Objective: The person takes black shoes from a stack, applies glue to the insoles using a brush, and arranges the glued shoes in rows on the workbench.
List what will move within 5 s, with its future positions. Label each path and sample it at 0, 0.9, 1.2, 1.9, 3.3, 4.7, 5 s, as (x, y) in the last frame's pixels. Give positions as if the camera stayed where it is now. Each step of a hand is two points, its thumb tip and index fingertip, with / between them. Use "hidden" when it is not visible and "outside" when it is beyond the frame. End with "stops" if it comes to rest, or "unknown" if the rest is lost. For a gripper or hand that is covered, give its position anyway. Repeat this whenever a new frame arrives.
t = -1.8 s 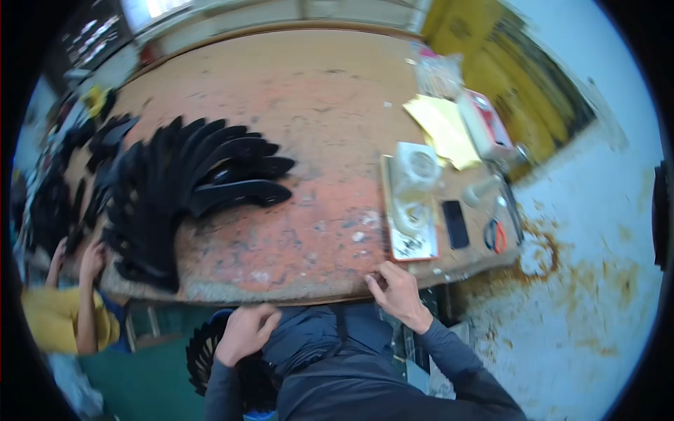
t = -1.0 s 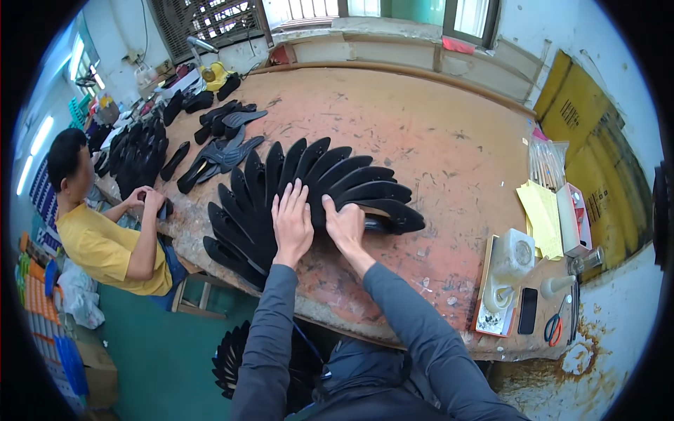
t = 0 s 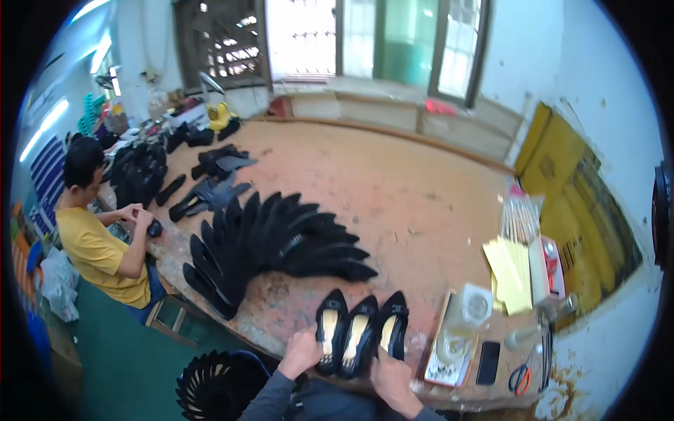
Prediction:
wooden-handled glue brush: (447, 339) (484, 328) (480, 352) (483, 352) (481, 367) (402, 354) (413, 355)
black pointed flat shoe: (330, 332) (338, 317) (334, 318) (336, 317) (351, 317) stops
black pointed flat shoe: (358, 335) (364, 329) (359, 329) (361, 329) (367, 323) stops
left hand: (317, 342)/(318, 328) (354, 376)/(377, 362) (360, 387)/(360, 365) (365, 389)/(365, 370) (369, 387)/(371, 351) stops
right hand: (373, 359)/(380, 348) (485, 316)/(489, 317) (470, 343)/(473, 344) (470, 344)/(473, 343) (476, 358)/(478, 354) (403, 366)/(402, 355) (410, 348)/(415, 335)

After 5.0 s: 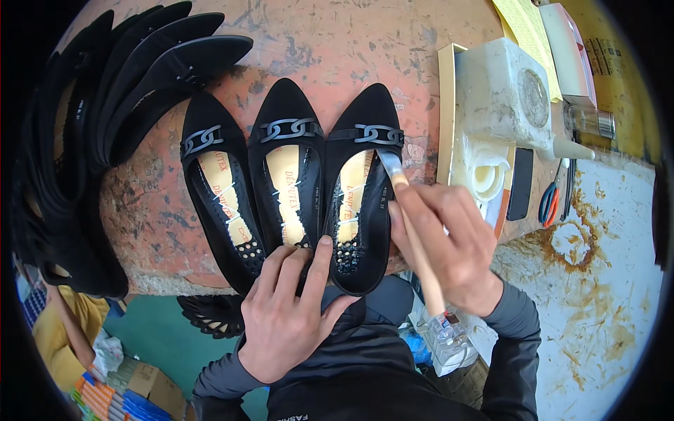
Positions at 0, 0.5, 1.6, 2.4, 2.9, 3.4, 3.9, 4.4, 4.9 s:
wooden-handled glue brush: (411, 229) (385, 243) (536, 262) (383, 256) (374, 256) (362, 246) (546, 238) (519, 265) (530, 258)
black pointed flat shoe: (222, 194) (222, 194) (222, 194) (222, 194) (222, 194) (222, 194) (222, 194) (267, 198) (265, 201)
black pointed flat shoe: (286, 179) (286, 179) (314, 189) (317, 192) (316, 189) (311, 190) (336, 183) stops
black pointed flat shoe: (361, 189) (370, 189) (394, 179) stops
left hand: (346, 299)/(325, 240) (342, 296)/(324, 239) (317, 296)/(289, 245) (327, 302)/(292, 254) (327, 303)/(294, 256) (323, 303)/(292, 253) (299, 284)/(307, 246) (291, 294)/(278, 246) (300, 299)/(245, 241)
right hand: (400, 212)/(406, 188) (374, 234)/(379, 208) (527, 245)/(534, 240) (359, 258)/(356, 243) (357, 256)/(340, 237) (348, 233)/(341, 205) (536, 223)/(535, 217) (509, 247)/(514, 240) (513, 246)/(520, 237)

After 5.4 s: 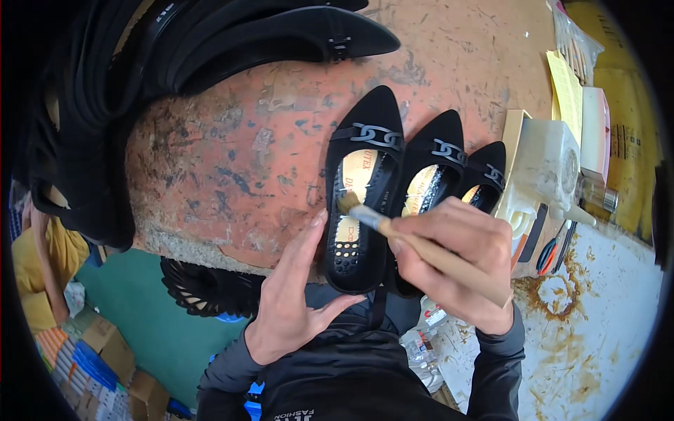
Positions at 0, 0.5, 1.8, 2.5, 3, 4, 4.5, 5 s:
wooden-handled glue brush: (423, 248) (427, 260) (588, 268) (571, 267) (568, 277) (530, 286) (546, 281) (454, 261)
black pointed flat shoe: (361, 192) (362, 192) (325, 192) hidden hidden hidden hidden hidden
black pointed flat shoe: (427, 184) (427, 184) (408, 201) hidden hidden hidden hidden hidden
black pointed flat shoe: (480, 187) (480, 187) (468, 243) hidden hidden hidden hidden hidden
black pointed flat shoe: hidden hidden hidden hidden (274, 185) (341, 187) (346, 176) (346, 176)
black pointed flat shoe: hidden hidden hidden hidden (410, 194) (396, 205) stops
left hand: (358, 297)/(320, 217) (359, 302)/(324, 220) (421, 317)/(393, 311) (144, 34)/(127, 5) (335, 207)/(348, 172) (349, 298)/(339, 285) (347, 301)/(343, 246) (361, 302)/(352, 251)
right hand: (399, 251)/(403, 235) (405, 238)/(401, 217) (599, 272)/(595, 247) (581, 277)/(575, 254) (576, 280)/(574, 258) (525, 272)/(530, 267) (539, 267)/(542, 268) (432, 256)/(438, 249)

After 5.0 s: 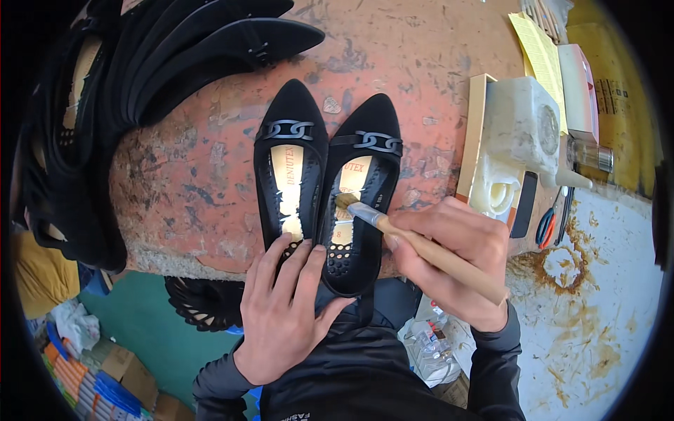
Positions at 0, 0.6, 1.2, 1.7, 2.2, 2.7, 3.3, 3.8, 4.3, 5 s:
wooden-handled glue brush: (421, 247) (407, 244) (382, 278) (534, 251) (540, 262) (391, 251) (398, 261) (366, 237) (529, 243) (556, 246)
black pointed flat shoe: (290, 174) (290, 174) (290, 174) (324, 172) (319, 185) (331, 189) (338, 190) (334, 189) (343, 166) hidden
black pointed flat shoe: (358, 195) (361, 193) (367, 189) (398, 179) (398, 179) (398, 179) (398, 179) (398, 179) (401, 188) hidden
left hand: (342, 300)/(319, 248) (346, 301)/(322, 251) (337, 300)/(319, 247) (321, 283)/(337, 245) (320, 292)/(292, 226) (338, 296)/(289, 221) (343, 297)/(296, 225) (340, 297)/(294, 225) (380, 281)/(373, 264) (188, 23)/outside
right hand: (395, 244)/(400, 236) (388, 230)/(389, 214) (365, 261)/(371, 237) (528, 235)/(529, 229) (520, 252)/(526, 247) (369, 252)/(372, 236) (364, 251)/(360, 241) (351, 220)/(351, 188) (534, 235)/(530, 217) (563, 246)/(556, 228)

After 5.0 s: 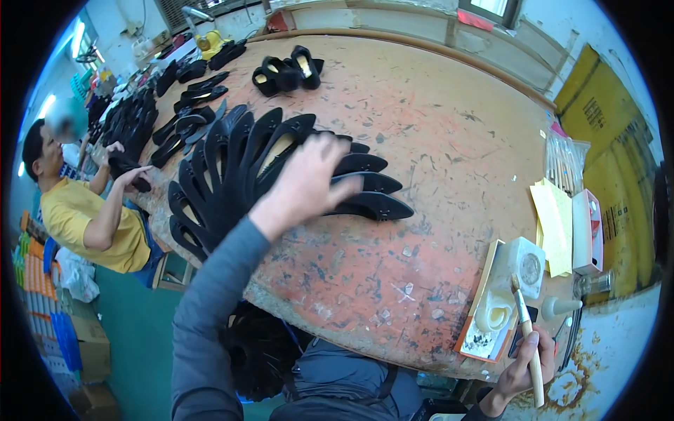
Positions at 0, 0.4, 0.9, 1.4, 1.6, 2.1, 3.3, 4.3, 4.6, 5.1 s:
wooden-handled glue brush: (529, 339) (525, 343) (526, 353) (521, 357) (506, 345) (510, 358) (424, 359) (506, 357) (517, 350) (513, 357)
black pointed flat shoe: hidden (387, 226) (392, 252) (392, 252) (404, 295) (415, 310) (418, 308) (436, 305) stops
black pointed flat shoe: hidden hidden (295, 155) (394, 248) (387, 253) (377, 292) (378, 291) (378, 291) (378, 291) (394, 296)
black pointed flat shoe: hidden hidden hidden (349, 231) (348, 238) (344, 273) (361, 276) stops
left hand: (346, 177)/(343, 147) (354, 222)/(357, 215) (265, 168)/(267, 156) (373, 282)/(370, 283) (363, 289)/(362, 287) (372, 374)/(370, 353) (383, 377)/(386, 329) (355, 365)/(355, 327) (370, 360)/(369, 339) (365, 365)/(368, 322)
right hand: (532, 336)/(531, 328) (528, 341)/(526, 333) (529, 350)/(529, 341) (516, 346)/(519, 343) (500, 332)/(503, 328) (504, 347)/(508, 344) (415, 374)/(416, 361) (504, 343)/(507, 337) (509, 341)/(513, 336) (508, 346)/(512, 340)

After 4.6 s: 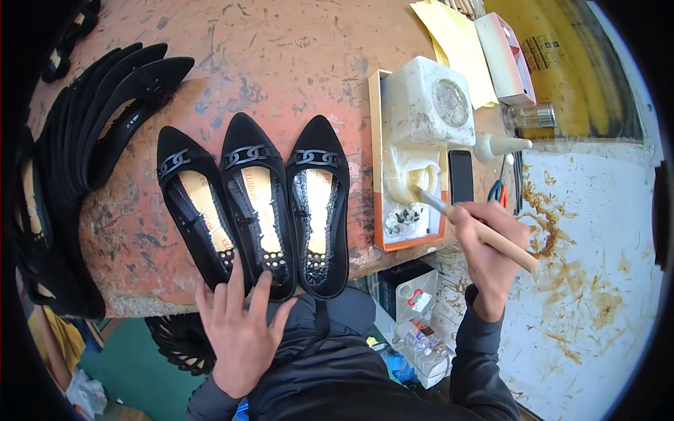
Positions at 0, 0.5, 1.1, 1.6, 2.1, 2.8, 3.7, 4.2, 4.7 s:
wooden-handled glue brush: (474, 227) (474, 247) (345, 269) (322, 299) (306, 279) (475, 205) (470, 242) (285, 250) (291, 270)
black pointed flat shoe: (257, 205) (259, 210) (262, 212) (259, 211) (259, 210) (276, 194) stops
black pointed flat shoe: (198, 208) (198, 208) (198, 208) (198, 208) (198, 208) (224, 203) (227, 222) (226, 220) (223, 219)
left hand: (283, 302)/(263, 281) (280, 311)/(244, 265) (290, 312)/(244, 264) (293, 314)/(245, 265) (293, 313)/(248, 265) (265, 295)/(261, 254) (269, 313)/(210, 257) (282, 314)/(211, 252) (281, 317)/(209, 254)
right hand: (457, 217)/(461, 208) (460, 229)/(464, 222) (321, 265)/(323, 244) (312, 297)/(294, 285) (302, 276)/(292, 249) (459, 194)/(460, 186) (458, 222)/(462, 217) (262, 252)/(258, 241) (269, 260)/(255, 248)

